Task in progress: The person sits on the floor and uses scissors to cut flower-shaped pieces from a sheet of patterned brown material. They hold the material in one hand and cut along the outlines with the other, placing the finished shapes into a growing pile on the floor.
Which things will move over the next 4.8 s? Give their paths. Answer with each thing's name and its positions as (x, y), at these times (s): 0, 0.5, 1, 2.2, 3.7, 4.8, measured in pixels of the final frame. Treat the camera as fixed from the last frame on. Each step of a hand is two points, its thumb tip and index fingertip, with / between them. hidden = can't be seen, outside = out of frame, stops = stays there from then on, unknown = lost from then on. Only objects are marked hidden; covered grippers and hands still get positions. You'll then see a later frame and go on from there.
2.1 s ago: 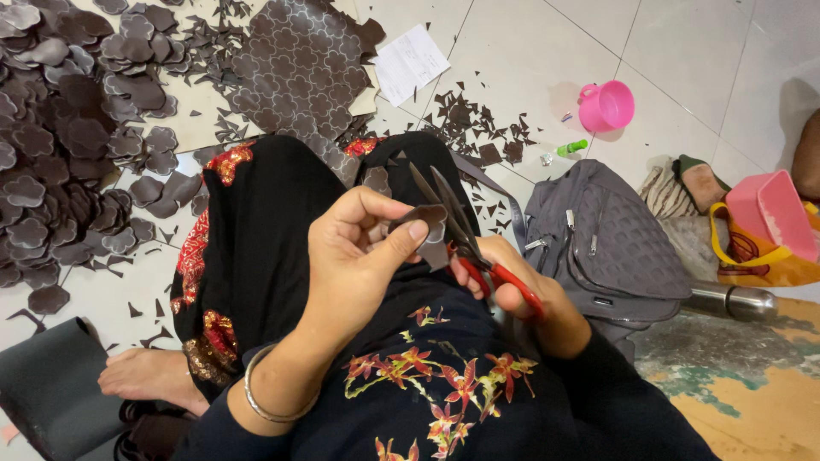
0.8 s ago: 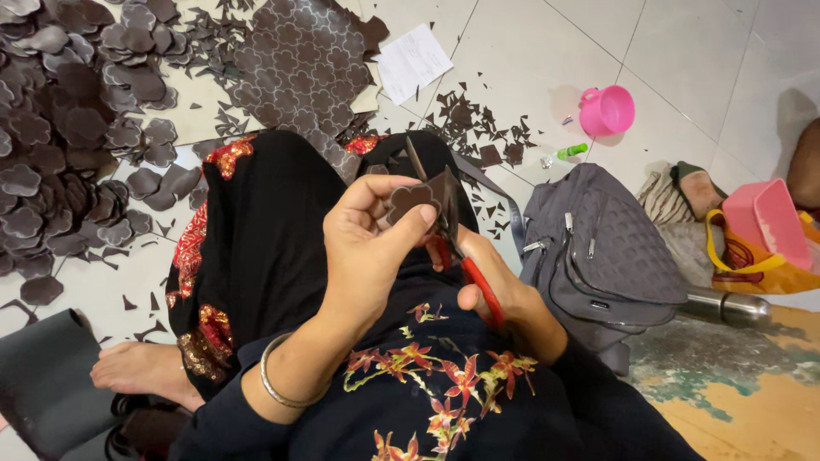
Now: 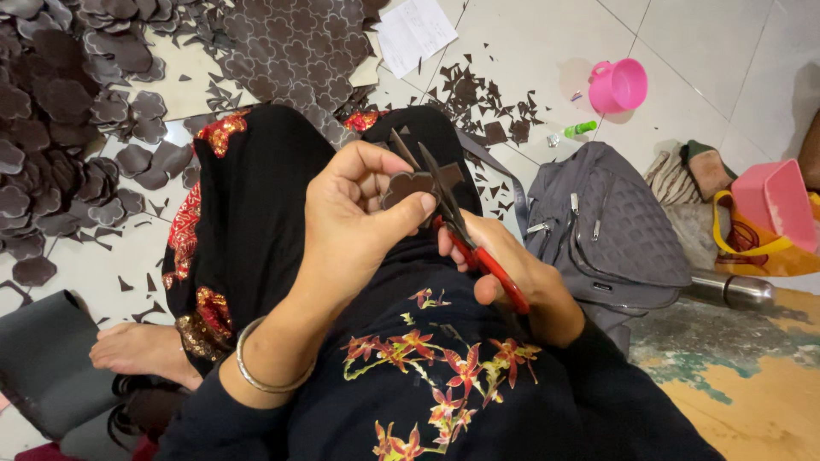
red-handled scissors: (459, 230) (454, 227) (455, 226) (483, 165) (453, 216) (454, 217)
brown flower-shaped cutout: (410, 192) (412, 188) (407, 194) (432, 180) (412, 181) (418, 183)
left hand: (425, 197)/(405, 173) (427, 192)/(406, 173) (423, 199)/(409, 174) (432, 195)/(421, 174) (421, 191)/(400, 136) (427, 192)/(403, 128)
right hand: (497, 294)/(447, 245) (453, 262)/(428, 235) (497, 284)/(454, 260) (451, 201)/(451, 191) (480, 275)/(429, 238) (498, 274)/(441, 256)

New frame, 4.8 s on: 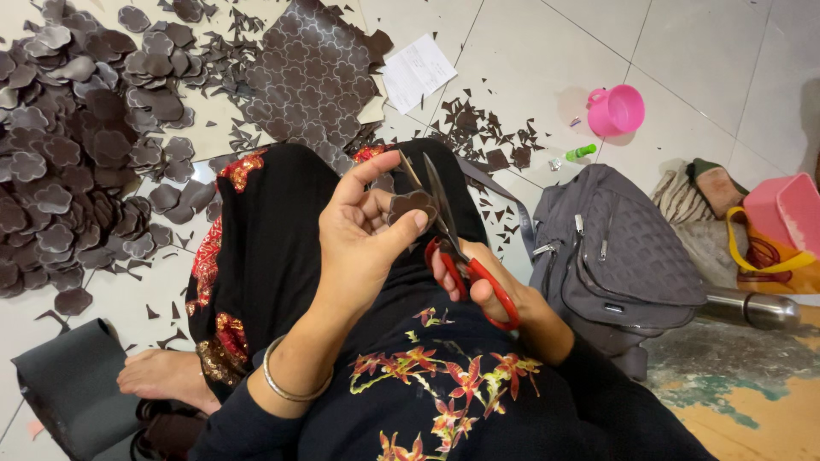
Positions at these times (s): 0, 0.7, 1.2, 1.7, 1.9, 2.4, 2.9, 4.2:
red-handled scissors: (448, 238) (450, 238) (462, 195) (430, 178) stops
brown flower-shaped cutout: (411, 207) (414, 212) (424, 201) (374, 142) (370, 138) (368, 136) (365, 136) outside
left hand: (419, 215)/(396, 159) (424, 219)/(405, 162) (413, 193)/(416, 189) (373, 138)/(365, 119) (371, 136)/(364, 118) (366, 134)/(361, 117) (367, 136)/(356, 112) outside
right hand: (489, 289)/(441, 275) (493, 283)/(442, 278) (432, 220)/(437, 217) (410, 185)/(438, 166) (409, 186)/(437, 172) (408, 184)/(437, 174) (406, 182)/(435, 169) (407, 191)/(435, 181)

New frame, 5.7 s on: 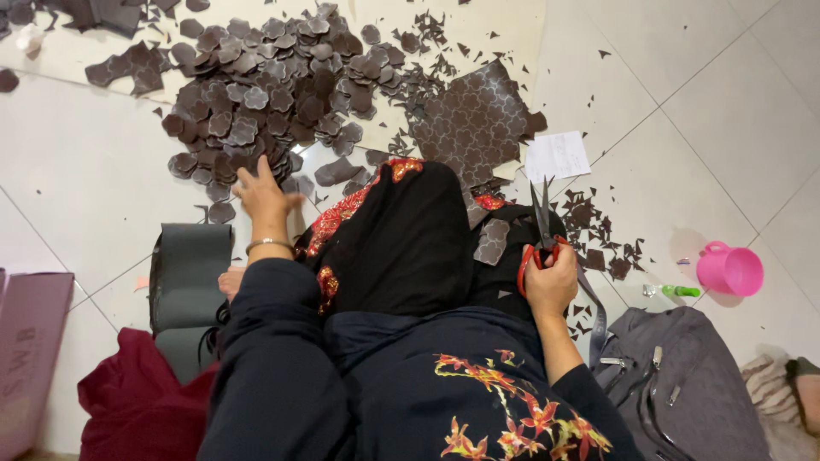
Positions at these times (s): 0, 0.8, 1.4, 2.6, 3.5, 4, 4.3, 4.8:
red-handled scissors: (546, 243) (544, 242) (543, 242) (512, 213) (535, 221) (545, 220) (593, 256) (702, 160)
small brown strip with flower outlines: (492, 241) (492, 241) (492, 241) (492, 241) (492, 241) (492, 241) (492, 241) (572, 181)
left hand: (309, 194)/(261, 141) (253, 99)/(214, 105) (249, 88)/(244, 91) (415, 170)/(409, 166) (335, 216)/(354, 224) (347, 206)/(370, 204) (258, 254)/(283, 241) (243, 241)/(259, 211)
right hand: (524, 239)/(555, 238) (520, 239)/(548, 245) (520, 240)/(548, 242) (508, 225)/(524, 219) (527, 223)/(547, 214) (533, 214)/(553, 212) (566, 238)/(586, 233) (627, 169)/(651, 169)

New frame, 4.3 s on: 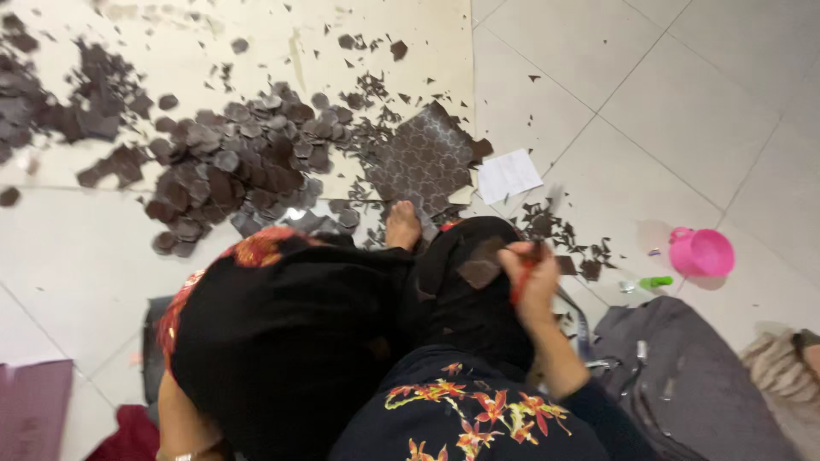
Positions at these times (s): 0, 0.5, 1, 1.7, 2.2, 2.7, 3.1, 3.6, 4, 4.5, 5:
red-handled scissors: (530, 261) (558, 162) (389, 74) (387, 69) (366, 54) (370, 80) (331, 117) (315, 150) stops
small brown strip with flower outlines: (479, 269) (480, 197) (344, 119) (344, 115) (326, 110) (336, 116) (274, 91) (255, 88) stops
left hand: (212, 310)/(238, 294) (193, 299)/(206, 271) (328, 112)/(317, 81) (316, 91)/(318, 72) (303, 98)/(293, 67) (311, 101)/(302, 75) (254, 86)/(235, 64) (235, 85)/(212, 60) (235, 85)/(215, 63) stops
right hand: (504, 248)/(520, 241) (505, 179)/(523, 176) (353, 98)/(368, 95) (358, 92)/(366, 81) (342, 79)/(349, 70) (339, 107)/(345, 96) (311, 128)/(325, 132) (294, 163)/(326, 166) (295, 161)/(324, 169) (295, 164)/(327, 172) (297, 169)/(327, 174)

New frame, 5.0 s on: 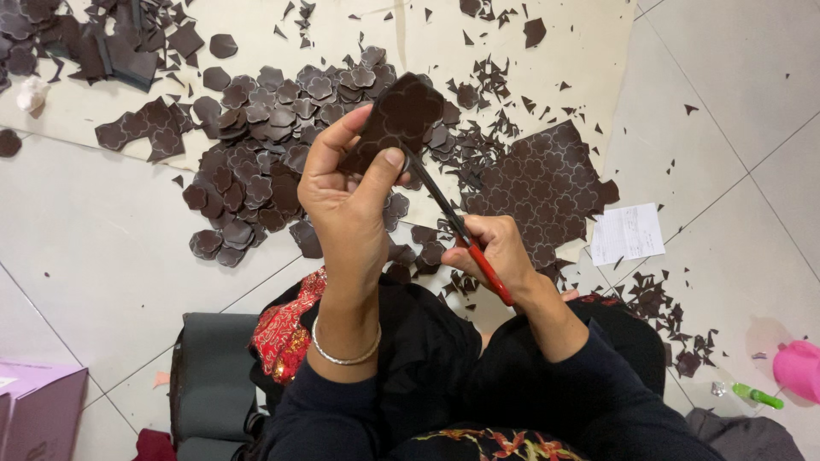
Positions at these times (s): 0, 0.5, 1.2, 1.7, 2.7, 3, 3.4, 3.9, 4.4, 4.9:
red-handled scissors: (461, 230) (543, 179) (586, 174) (491, 202) (465, 221) (463, 220) (464, 221) (462, 219) (461, 220) (522, 171)
small brown strip with flower outlines: (397, 122) (440, 149) (517, 169) (391, 109) (412, 118) (411, 120) (411, 121) (414, 120) (408, 116) (423, 111)
left hand: (394, 150)/(369, 110) (426, 169)/(398, 125) (496, 194)/(496, 186) (389, 141)/(367, 111) (408, 150)/(382, 107) (404, 153)/(379, 108) (402, 153)/(379, 108) (406, 152)/(383, 107) (403, 153)/(377, 103) (425, 155)/(398, 102)
right hand: (440, 260)/(466, 256) (528, 216)/(503, 191) (539, 189)/(534, 178) (467, 227)/(480, 211) (449, 252)/(468, 241) (453, 253)/(473, 248) (451, 252)/(473, 249) (452, 247)/(464, 243) (450, 250)/(470, 249) (485, 194)/(498, 192)

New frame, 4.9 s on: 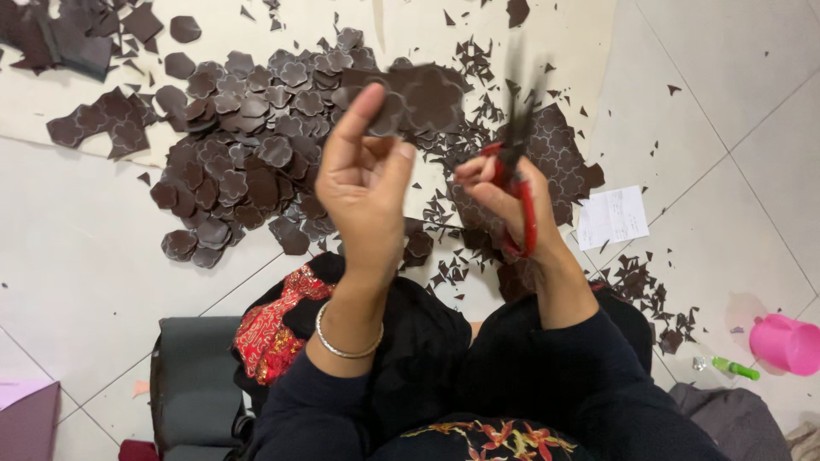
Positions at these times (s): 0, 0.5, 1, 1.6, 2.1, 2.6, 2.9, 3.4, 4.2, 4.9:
red-handled scissors: (510, 160) (604, 147) (622, 145) (561, 157) (546, 150) (432, 205) stops
small brown strip with flower outlines: (405, 100) (513, 136) (540, 139) (510, 179) (445, 116) (371, 85) (383, 88) (383, 88) (385, 88) (390, 88)
left hand: (409, 147)/(376, 91) (494, 183)/(505, 147) (491, 202)/(513, 191) (488, 168)/(492, 156) (432, 139)/(423, 128) (367, 118)/(348, 110) (380, 121)/(363, 113) (382, 122)/(367, 116) stops
right hand: (473, 186)/(485, 183) (532, 166)/(547, 163) (557, 149)/(576, 146) (533, 182)/(539, 168) (509, 170)/(508, 163) (418, 234)/(431, 223) (419, 227)/(431, 223) (419, 227)/(429, 227) (425, 230)/(443, 233) (425, 224)/(435, 229)

